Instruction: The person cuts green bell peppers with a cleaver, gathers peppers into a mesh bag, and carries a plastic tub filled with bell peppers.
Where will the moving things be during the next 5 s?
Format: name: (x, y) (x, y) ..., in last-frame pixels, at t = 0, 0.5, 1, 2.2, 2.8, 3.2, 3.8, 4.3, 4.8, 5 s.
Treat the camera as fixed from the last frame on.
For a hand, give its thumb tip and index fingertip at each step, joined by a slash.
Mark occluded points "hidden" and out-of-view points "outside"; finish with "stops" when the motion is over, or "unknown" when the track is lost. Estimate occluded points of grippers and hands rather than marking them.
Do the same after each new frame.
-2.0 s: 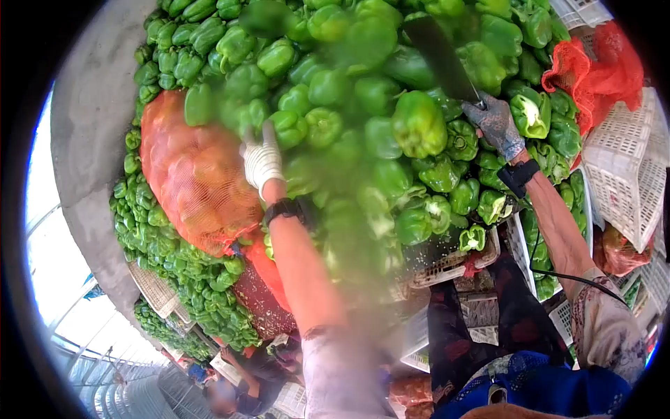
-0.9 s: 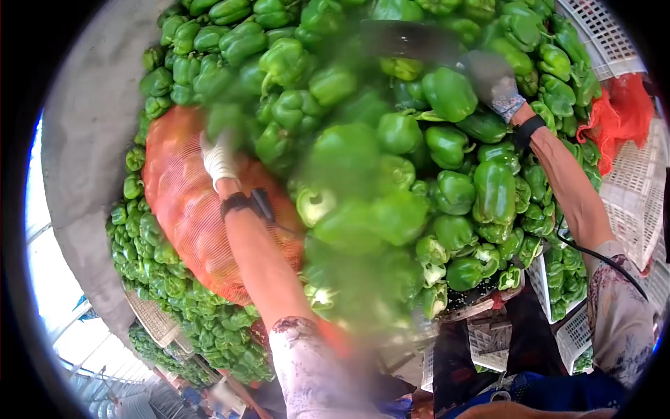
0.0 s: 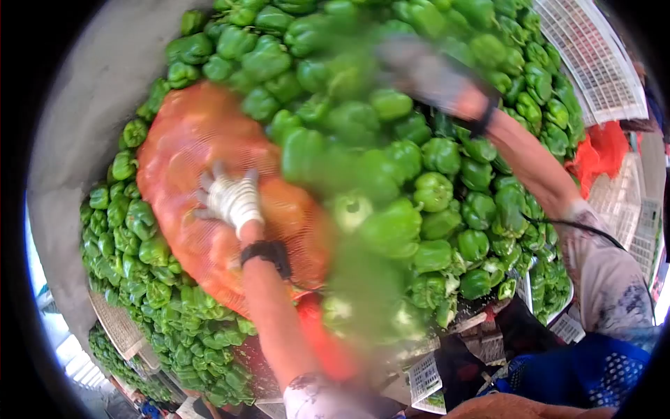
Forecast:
left hand: (255, 173)/(220, 163) (248, 173)/(218, 164) (248, 169)/(217, 162) (243, 165)/(219, 161) (247, 167)/(218, 161) (246, 166)/(217, 161) (248, 167)/(219, 160) (247, 165)/(219, 159) (232, 59)/(217, 63) (249, 34)/(237, 38)
right hand: (380, 70)/(373, 54) (269, 75)/(263, 66) (218, 71)/(226, 64) (180, 80)/(182, 75) (216, 51)/(212, 41) (251, 48)/(249, 43) (289, 65)/(283, 58) (324, 21)/(308, 12) (316, 30)/(303, 18) (313, 29)/(303, 15)

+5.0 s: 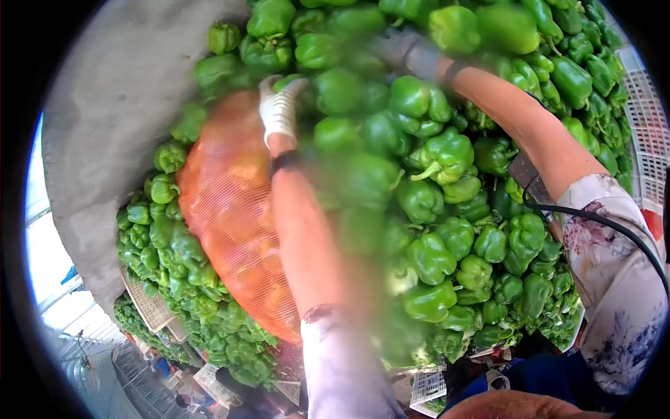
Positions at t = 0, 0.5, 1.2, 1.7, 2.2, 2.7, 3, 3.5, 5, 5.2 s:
green bell pepper: hidden hidden hidden hidden hidden (236, 16) (236, 16) hidden (393, 213) hidden
left hand: (302, 79)/(285, 75) (192, 56)/(194, 56) (252, 57)/(241, 52) (257, 58)/(260, 45) (214, 100)/(181, 105) (224, 63)/(225, 58) (282, 50)/(284, 45) (274, 16)/(273, 20) (400, 231)/(377, 194) (443, 255)/(426, 221)
right hand: (383, 70)/(369, 46) (389, 64)/(367, 43) (395, 58)/(368, 42) (382, 59)/(368, 46) (386, 57)/(371, 44) (390, 56)/(371, 44) (391, 67)/(377, 47) (388, 59)/(379, 46) (394, 57)/(383, 42) (398, 57)/(387, 42)

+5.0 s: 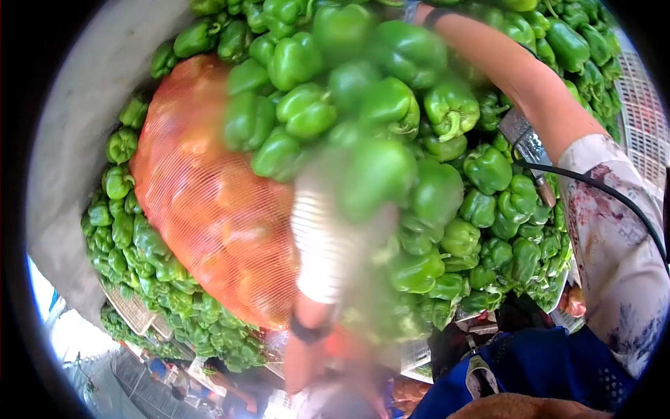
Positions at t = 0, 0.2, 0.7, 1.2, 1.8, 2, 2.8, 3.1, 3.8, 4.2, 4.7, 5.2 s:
green bell pepper with long stem: hidden hidden hidden hidden hidden hidden hidden (287, 191) (287, 191) (287, 191) (287, 191) (327, 154)
left hand: (385, 200)/(353, 153) (437, 226)/(414, 186) (266, 183)/(218, 154) (258, 176)/(216, 152) (255, 178)/(215, 152) (252, 179)/(216, 152) (247, 173)/(219, 149) (248, 168)/(219, 151) (256, 168)/(220, 149) (247, 164)/(220, 148) (244, 164)/(220, 151) (319, 147)/(319, 137)

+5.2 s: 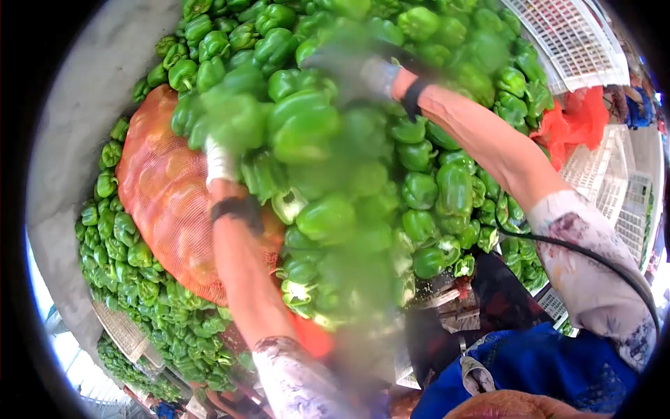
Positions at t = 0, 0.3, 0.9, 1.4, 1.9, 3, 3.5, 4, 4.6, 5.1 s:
green bell pepper: hidden hidden hidden (361, 178) (418, 318) hidden hidden hidden hidden hidden
left hand: (232, 125)/(233, 120) (282, 133)/(267, 113) (329, 173)/(287, 152) (364, 174)/(355, 157) (421, 327)/(405, 336) (418, 350)/(400, 346) (439, 358)/(428, 348) (451, 344)/(439, 336) (447, 296)/(441, 294) (452, 305)/(446, 306)
right hand: (330, 98)/(304, 62) (344, 119)/(318, 82) (419, 175)/(397, 147) (475, 199)/(465, 181) (507, 217)/(498, 201) (461, 312)/(459, 294) (509, 296)/(507, 292) (517, 280)/(515, 272) (508, 304)/(515, 296) (512, 303)/(514, 299)

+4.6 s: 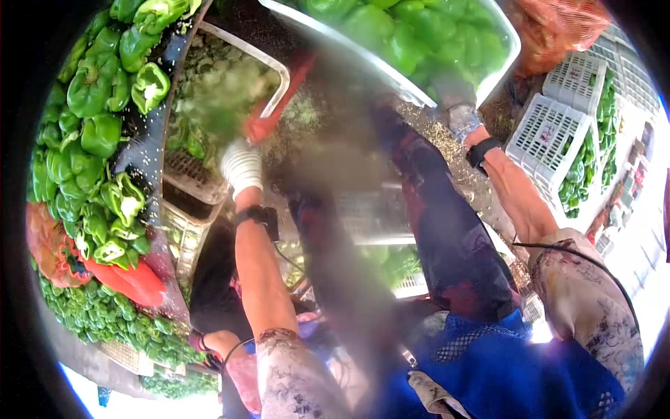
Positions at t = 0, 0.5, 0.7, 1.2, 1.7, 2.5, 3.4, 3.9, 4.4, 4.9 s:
white plastic tub of green peppers: (408, 37) (408, 37) (412, 17) (425, 9) (427, 8) (424, 12) (386, 13) (403, 13) (433, 15) (434, 9)
left hand: (255, 144)/(248, 145) (278, 155)/(274, 162) (284, 158)/(275, 165) (383, 105)/(371, 103) (444, 85)/(435, 86) outside outside outside (474, 11)/outside (508, 53)/(512, 28)
right hand: (427, 108)/(437, 88) (432, 101)/(435, 93) (451, 101)/(448, 88) (465, 91)/(463, 75) (467, 89)/(463, 78) (517, 115)/(512, 114) (477, 73)/(476, 82) (471, 79)/(474, 87) (486, 71)/(488, 76) (487, 69)/(490, 77)

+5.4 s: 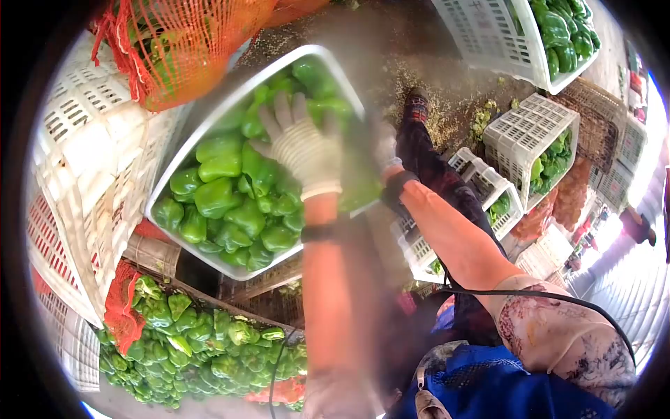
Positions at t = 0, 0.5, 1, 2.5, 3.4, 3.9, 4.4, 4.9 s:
white plastic tub of green peppers: (267, 166) (264, 161) (260, 174) (409, 210) (628, 80) (624, 74) (628, 84) (648, 117)
left hand: (330, 114)/(303, 99) (328, 88)/(304, 85) (200, 250)/(194, 248) (273, 307)/(246, 299) unknown
right hand: (358, 127)/(366, 118) (360, 127)/(362, 120) (356, 117)/(368, 112) (546, 141)/(530, 123) (645, 110)/(641, 105) (641, 106)/(637, 95) (639, 111)/(634, 100) unknown

